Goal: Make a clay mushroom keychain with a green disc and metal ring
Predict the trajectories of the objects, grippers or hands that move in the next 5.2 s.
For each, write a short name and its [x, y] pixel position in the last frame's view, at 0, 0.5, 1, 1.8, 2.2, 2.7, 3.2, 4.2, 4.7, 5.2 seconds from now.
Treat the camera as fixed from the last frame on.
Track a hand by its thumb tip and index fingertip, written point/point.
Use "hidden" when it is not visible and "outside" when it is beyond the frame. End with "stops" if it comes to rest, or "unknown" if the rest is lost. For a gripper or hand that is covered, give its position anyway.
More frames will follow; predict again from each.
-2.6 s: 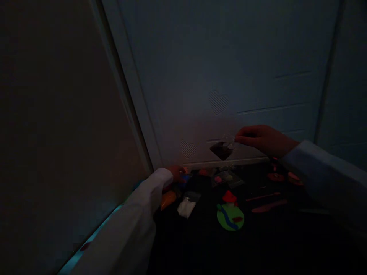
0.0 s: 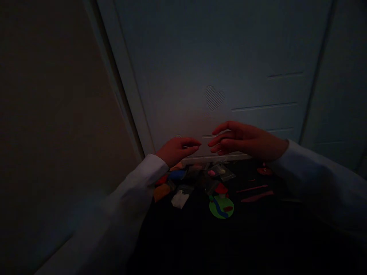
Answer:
clear bag of dark brown clay: [208, 183] [208, 183] [208, 183] [208, 183] [208, 183] [207, 180] [213, 146] [218, 141] [216, 144] [222, 146]
clear bag of reddish-brown clay: [197, 167] [197, 167] [205, 168] [222, 171] [225, 167] [236, 171] stops
left hand: [200, 150]/[201, 147] [195, 171]/[196, 168] unknown
right hand: [221, 143]/[214, 136] [226, 133]/[223, 138] [226, 138]/[222, 139] [229, 170]/[235, 174] [229, 166]/[236, 168] [233, 160]/[233, 157] [222, 147]/[220, 150] [219, 145]/[225, 147] [221, 148]/[220, 149] [223, 142]/[228, 146]

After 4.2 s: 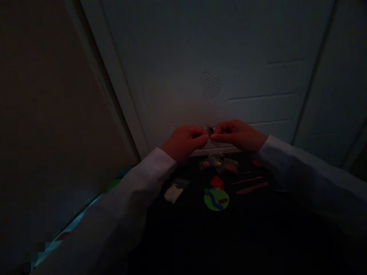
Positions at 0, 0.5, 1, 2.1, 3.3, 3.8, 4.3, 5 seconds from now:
clear bag of dark brown clay: [208, 134] [206, 137] [211, 139] [206, 134] [204, 155] [200, 152] [205, 146] [207, 144]
left hand: [208, 138]/[205, 147] [210, 142]/[206, 151] [209, 140]/[205, 150] [219, 145]/[211, 124] [204, 139]/[226, 150] [197, 143]/[224, 149] [200, 134]/[212, 135] [207, 134]/[206, 136]
right hand: [210, 138]/[217, 141] [212, 141]/[212, 142] [214, 135]/[219, 138] [217, 129]/[221, 134] [214, 131]/[215, 134] [210, 136]/[206, 144] [215, 132]/[215, 135] [214, 134]/[213, 135]

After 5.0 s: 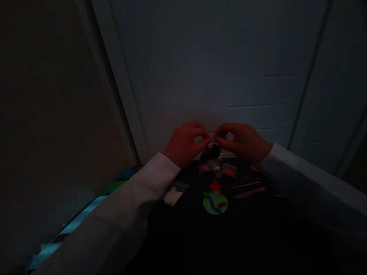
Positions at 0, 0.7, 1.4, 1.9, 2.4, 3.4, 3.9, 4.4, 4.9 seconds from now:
clear bag of dark brown clay: [210, 150] [210, 154] [201, 162] [196, 168] stops
clear bag of reddish-brown clay: [229, 171] [229, 171] [220, 152] [214, 138] [208, 155] [214, 145] [212, 151] [211, 147] [207, 154]
left hand: [211, 140]/[209, 142] [209, 142]/[200, 143] [209, 165]/[208, 161] [209, 138]/[210, 142] [211, 148]/[207, 152] [218, 138]/[215, 142] [212, 140]/[215, 149] [211, 142]/[207, 155] [213, 145]/[206, 158]
right hand: [216, 141]/[216, 141] [214, 141]/[223, 143] [223, 158]/[222, 157] [221, 144]/[217, 143] [218, 148]/[215, 151] [215, 144]/[217, 144] [215, 143]/[217, 145] [220, 144]/[211, 143] [215, 150]/[207, 152]

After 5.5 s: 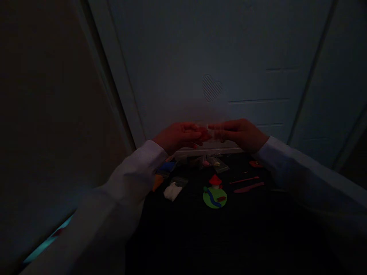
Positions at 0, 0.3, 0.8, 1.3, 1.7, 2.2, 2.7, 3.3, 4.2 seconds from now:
clear bag of reddish-brown clay: [204, 134] [208, 135] [207, 136] [207, 135] [206, 137] [204, 137] [197, 140] [203, 138] [201, 134]
left hand: [204, 135]/[203, 134] [206, 137]/[205, 136] [206, 137]/[205, 140] [206, 138]/[206, 141] [208, 143]/[206, 146] [209, 139]/[204, 143] [194, 140]/[192, 142] [198, 141]/[200, 140] [195, 137]/[197, 136]
right hand: [214, 135]/[207, 133] [213, 139]/[206, 131] [211, 142]/[205, 136] [212, 140]/[206, 134] [210, 144]/[203, 140] [210, 142]/[207, 143] [218, 132]/[217, 133] [216, 130]/[216, 136] [220, 130]/[213, 128]

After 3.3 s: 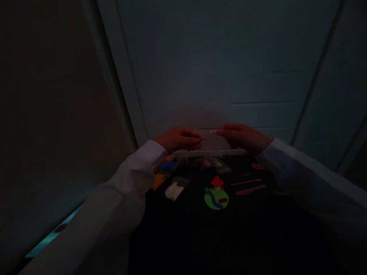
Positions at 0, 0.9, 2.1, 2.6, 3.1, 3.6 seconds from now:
clear bag of reddish-brown clay: [205, 138] [204, 134] [208, 137] [208, 135] [204, 143] [189, 163]
left hand: [201, 141]/[202, 141] [198, 138]/[200, 136] [211, 133]/[211, 136] [209, 130]/[209, 130] [209, 125]/[206, 127] [199, 158]/[196, 156]
right hand: [218, 131]/[219, 136] [223, 130]/[216, 129] [218, 128]/[220, 130] [218, 129]/[221, 132] [214, 135]/[219, 141] [237, 125]/[233, 124]

